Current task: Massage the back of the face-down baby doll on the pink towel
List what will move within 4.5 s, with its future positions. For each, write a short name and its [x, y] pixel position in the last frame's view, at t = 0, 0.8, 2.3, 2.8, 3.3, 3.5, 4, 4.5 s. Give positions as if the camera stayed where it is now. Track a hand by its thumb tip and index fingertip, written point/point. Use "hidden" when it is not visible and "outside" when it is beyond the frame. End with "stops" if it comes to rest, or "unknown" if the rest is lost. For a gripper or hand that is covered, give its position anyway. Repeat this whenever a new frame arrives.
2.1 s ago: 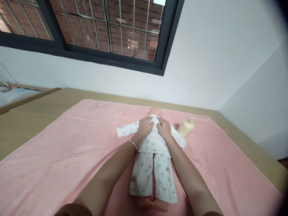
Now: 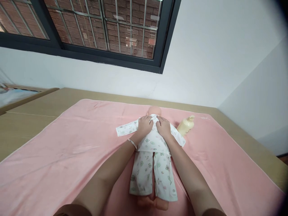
left hand: [151, 120]/[153, 119] [151, 120]/[152, 117] [151, 120]/[151, 116] [176, 112]/[178, 113] [177, 113]/[183, 118] [166, 111]/[178, 115] [147, 105]/[162, 104] [163, 115]/[170, 109]
right hand: [158, 122]/[156, 117] [158, 121]/[156, 117] [156, 126]/[153, 120] [201, 117]/[197, 110] [190, 118]/[185, 114] [174, 112]/[170, 108] [143, 128]/[150, 109] [166, 114]/[165, 103]

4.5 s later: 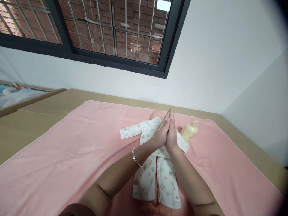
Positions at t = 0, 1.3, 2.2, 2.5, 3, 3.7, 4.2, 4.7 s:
left hand: [169, 119]/[175, 113] [156, 124]/[157, 121] stops
right hand: [172, 118]/[171, 108] [161, 126]/[159, 120] [161, 126]/[159, 120] [162, 126]/[159, 122] stops

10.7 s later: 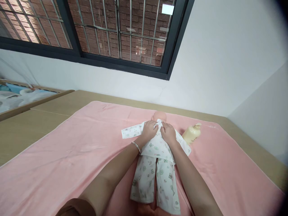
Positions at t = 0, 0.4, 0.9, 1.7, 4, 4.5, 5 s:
left hand: [157, 125]/[158, 124] [157, 125]/[158, 122] [156, 125]/[157, 123] [154, 122]/[154, 118] [155, 123]/[156, 121] [154, 121]/[157, 118] [186, 126]/[193, 128]

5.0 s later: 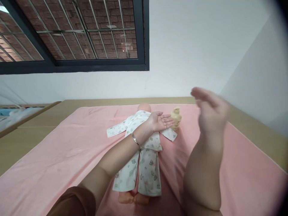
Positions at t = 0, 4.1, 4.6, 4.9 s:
right hand: [192, 104]/[185, 93] [106, 155]/[99, 127] [112, 145]/[102, 124] [111, 145]/[101, 127]

